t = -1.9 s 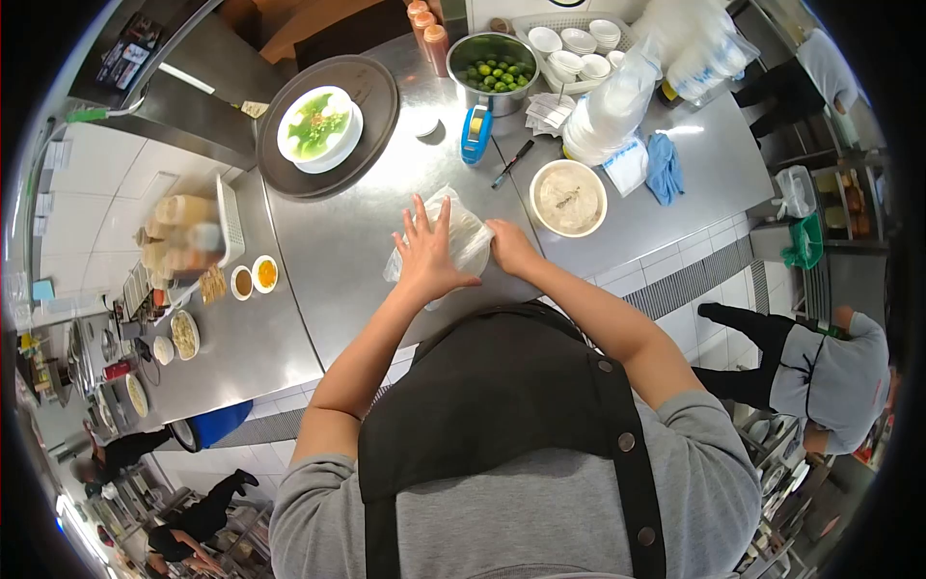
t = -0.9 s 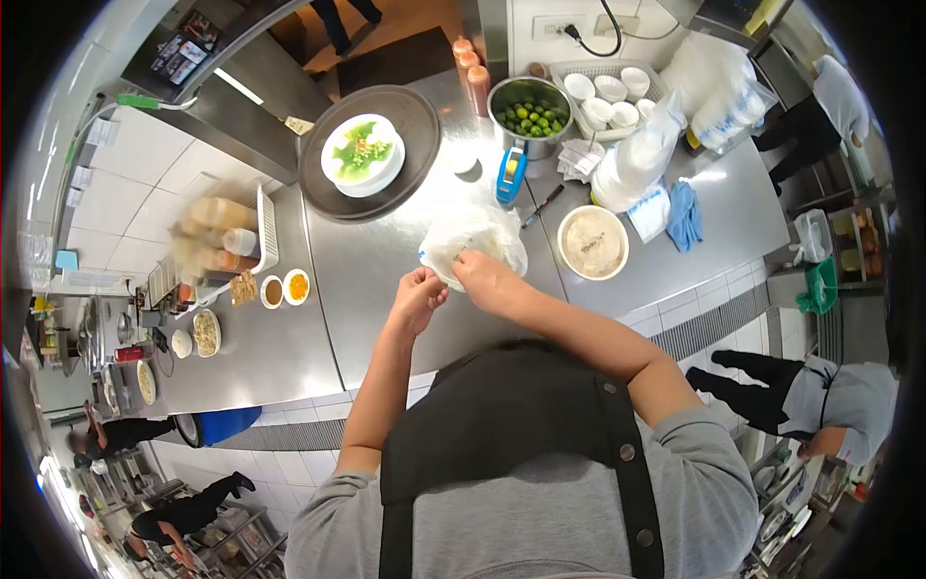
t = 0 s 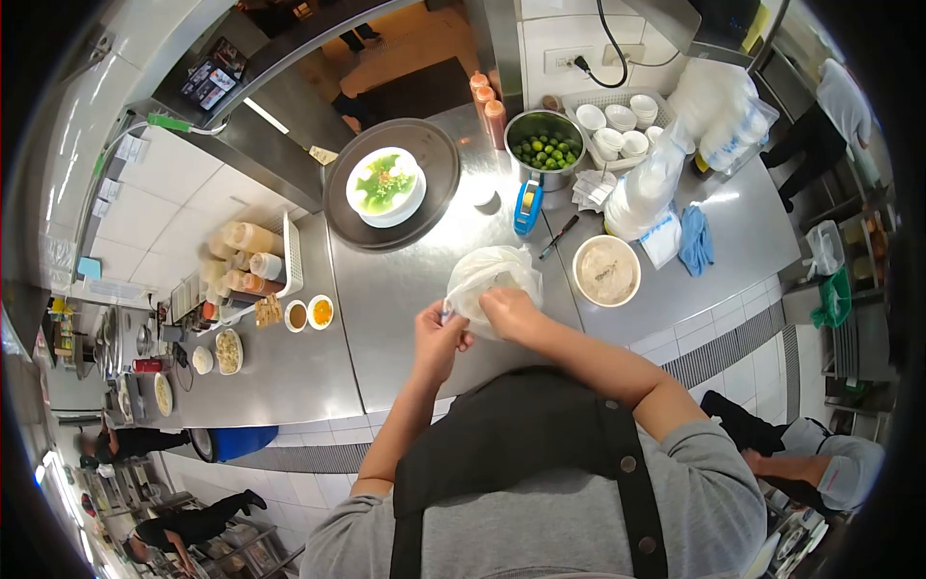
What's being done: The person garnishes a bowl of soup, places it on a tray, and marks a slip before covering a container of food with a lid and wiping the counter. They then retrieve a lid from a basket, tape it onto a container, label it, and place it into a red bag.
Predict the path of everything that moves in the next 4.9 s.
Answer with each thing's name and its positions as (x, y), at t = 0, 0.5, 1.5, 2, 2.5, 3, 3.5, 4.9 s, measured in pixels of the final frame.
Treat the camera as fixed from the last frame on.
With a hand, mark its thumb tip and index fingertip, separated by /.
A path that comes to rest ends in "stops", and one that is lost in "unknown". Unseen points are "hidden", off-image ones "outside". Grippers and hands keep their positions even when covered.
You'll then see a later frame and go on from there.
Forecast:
food tub in clear plastic bag: (493, 285) (479, 281) (489, 300) (501, 304) (486, 295) (492, 290) (492, 301) (486, 304)
left hand: (467, 319)/(468, 313) (402, 288)/(390, 294) (503, 297)/(502, 289) (519, 303)/(498, 291) (533, 307)/(512, 259) (521, 300)/(526, 291) (515, 314)/(517, 307) (508, 321)/(499, 309)
right hand: (488, 309)/(489, 309) (533, 312)/(539, 301) (492, 346)/(480, 276) (481, 321)/(471, 297) (492, 326)/(486, 287) (526, 307)/(522, 286) (513, 321)/(511, 326) (501, 280)/(522, 279)

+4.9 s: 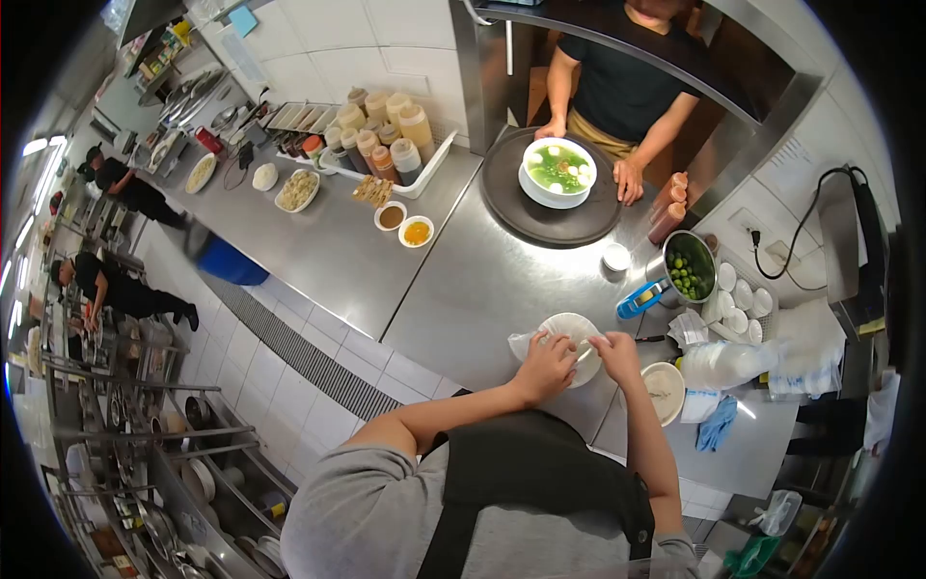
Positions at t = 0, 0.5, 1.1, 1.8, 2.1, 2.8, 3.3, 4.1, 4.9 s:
left hand: (571, 373)/(574, 359) (577, 383)/(580, 371) (571, 365)/(573, 354) (579, 359)/(577, 356) (580, 363)/(582, 360) (572, 353)/(567, 340) (569, 357)/(568, 342) (570, 376)/(568, 362) (556, 364)/(552, 357)
right hand: (591, 339)/(603, 351) (572, 343)/(572, 342) (558, 386)/(558, 375) (587, 368)/(587, 366) (594, 348)/(603, 345) (581, 361)/(586, 350) (573, 362)/(588, 356) (576, 374)/(587, 366) (560, 373)/(568, 371)

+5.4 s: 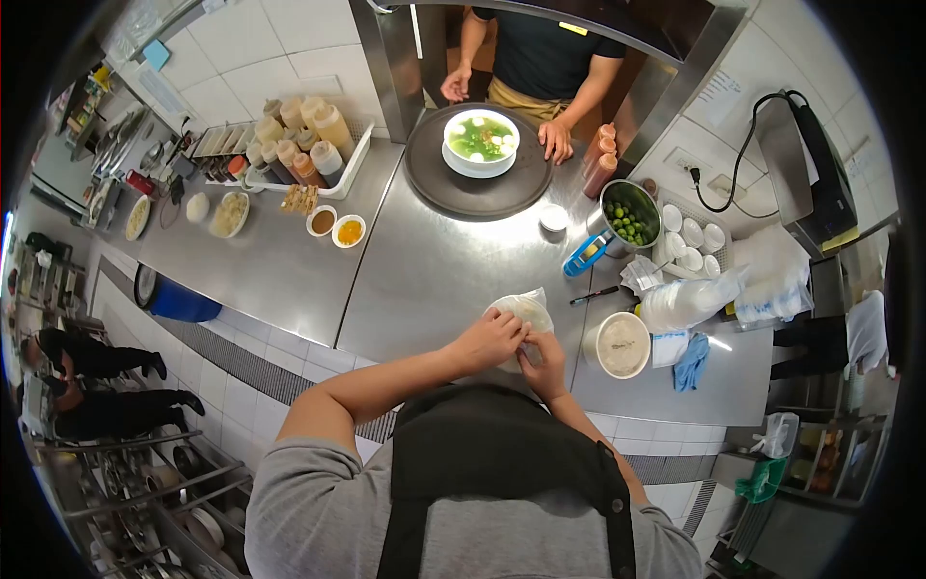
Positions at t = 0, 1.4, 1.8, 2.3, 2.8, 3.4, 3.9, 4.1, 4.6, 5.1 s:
food tub in clear plastic bag: (519, 323) (514, 322) (513, 327) (523, 336) (523, 336) (516, 340) (515, 337) (516, 334) (563, 336) (563, 336)
left hand: (512, 343)/(525, 328) (569, 533)/(555, 418) (475, 558)/outside (498, 547)/(361, 469) (491, 335)/(482, 298) (507, 362)/(520, 350) (497, 367)/(509, 316) (500, 370)/(503, 306) (553, 390)/(557, 326) (622, 419)/(646, 403)
right hand: (520, 348)/(526, 339) (502, 340)/(520, 335) (508, 339)/(522, 339) (542, 317)/(554, 302) (590, 306)/(587, 300) (571, 296)/(572, 288) (523, 354)/(530, 347) (522, 351)/(527, 343) (584, 393)/(596, 388) (562, 426)/(561, 433)

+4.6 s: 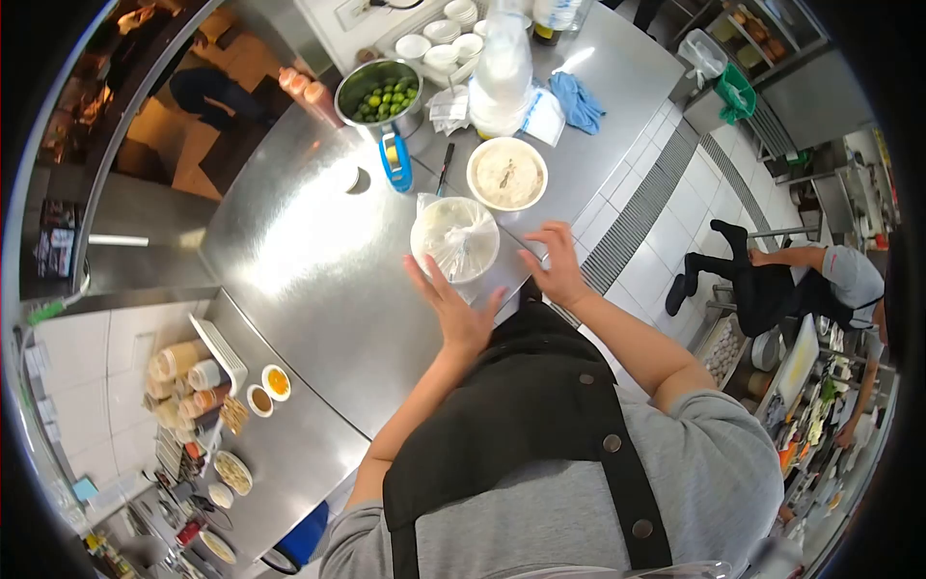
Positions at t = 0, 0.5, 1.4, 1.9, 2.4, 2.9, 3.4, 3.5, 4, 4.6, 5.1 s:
red plastic carrier bag: hidden hidden (529, 229) (532, 227) (530, 227) (541, 219) (579, 216) (563, 244) (565, 259) (569, 293) (364, 262)
clear plastic bin of colored bags: hidden hidden (567, 197) (593, 189) (593, 189) (593, 189) (593, 189) (593, 189) hidden hidden hidden
left hand: (502, 288)/(431, 258) (587, 209)/(585, 177) (581, 217)/(568, 188) (582, 215)/(572, 184) (581, 216)/(571, 187) (582, 216)/(572, 186) (583, 210)/(574, 185) (583, 210)/(577, 183) (582, 209)/(580, 180) (596, 207)/(587, 189) (338, 293)/(368, 264)
right hand: (528, 252)/(530, 237) (564, 255)/(571, 258) (555, 227)/(532, 236) (545, 225)/(547, 227) (539, 227)/(540, 229) (550, 214)/(554, 214) (597, 226)/(596, 226) (589, 263)/(589, 265) (544, 232)/(544, 235) (584, 294)/(582, 293) (575, 118)/(578, 111)

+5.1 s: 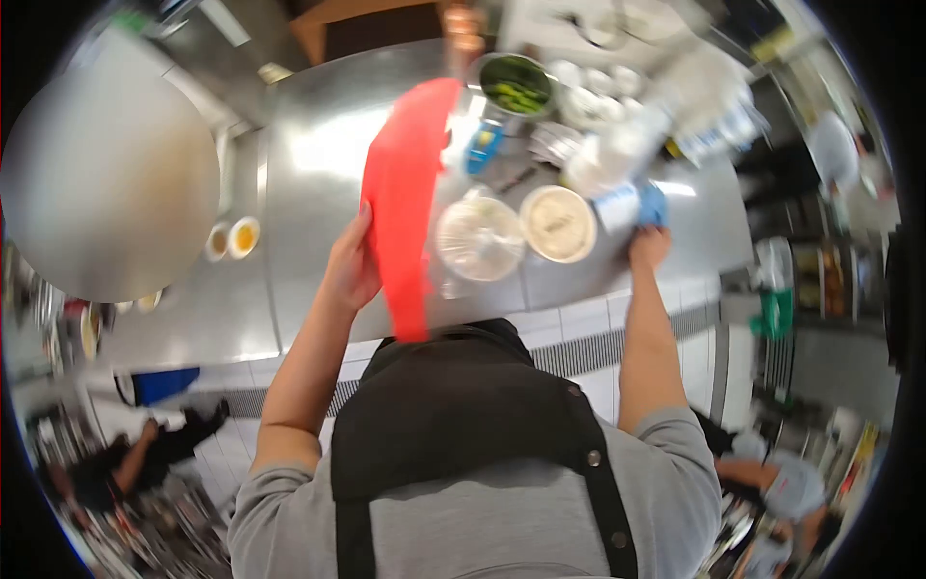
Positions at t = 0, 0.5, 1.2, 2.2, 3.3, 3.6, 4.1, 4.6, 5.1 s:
red plastic carrier bag: (404, 195) (323, 209) (310, 268) (339, 237) (321, 309) (355, 246) (349, 235) (342, 213) (360, 227)
left hand: (365, 201)/(405, 200) (280, 217)/(308, 196) (324, 244)/(330, 237) (360, 266)/(351, 251) (291, 238)/(292, 240) (361, 332)/(374, 325) (352, 252)/(357, 224) (279, 210)/(283, 208) (315, 212)/(311, 208)
right hand: (641, 229)/(648, 226) (453, 244)/(459, 221) (345, 277)/(322, 255) (393, 234)/(390, 234) (357, 290)/(356, 283) (378, 227)/(388, 228) (366, 231)/(361, 249) (432, 224)/(419, 236) (383, 204)/(392, 153)

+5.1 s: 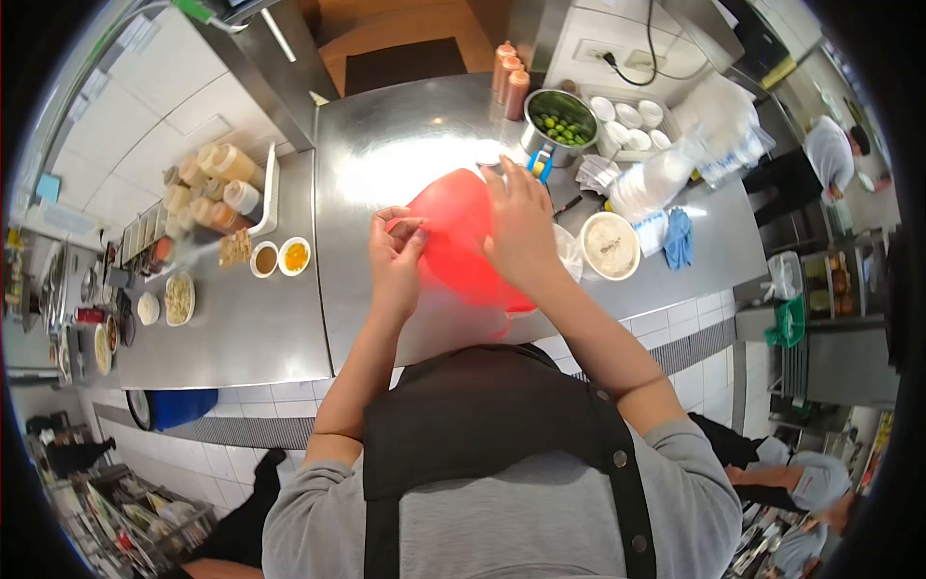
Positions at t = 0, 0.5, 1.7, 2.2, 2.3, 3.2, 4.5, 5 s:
food tub in clear plastic bag: (566, 253) hidden (530, 267) (509, 202) (468, 213) (509, 263) hidden hidden
lidded paper tub with handwriting: (609, 245) (609, 245) (609, 245) (609, 245) (609, 245) (610, 245) (481, 251) (458, 259)
red plastic carrier bag: (460, 239) (470, 253) (419, 237) (462, 271) (504, 298) (502, 272) (518, 256) (464, 254)
left hand: (417, 221)/(411, 218) (389, 241)/(388, 216) (377, 271)/(352, 221) (450, 271)/(435, 220) (480, 273)/(472, 225) (443, 295)/(450, 231) (458, 251)/(454, 196) (445, 261)/(441, 250)
right hand: (481, 219)/(496, 171) (530, 248)/(502, 179) (541, 277)/(540, 263) (580, 192)/(573, 172) (537, 190)/(533, 174) (644, 222)/(647, 229) (559, 244)/(562, 246) (622, 327)/(627, 330)

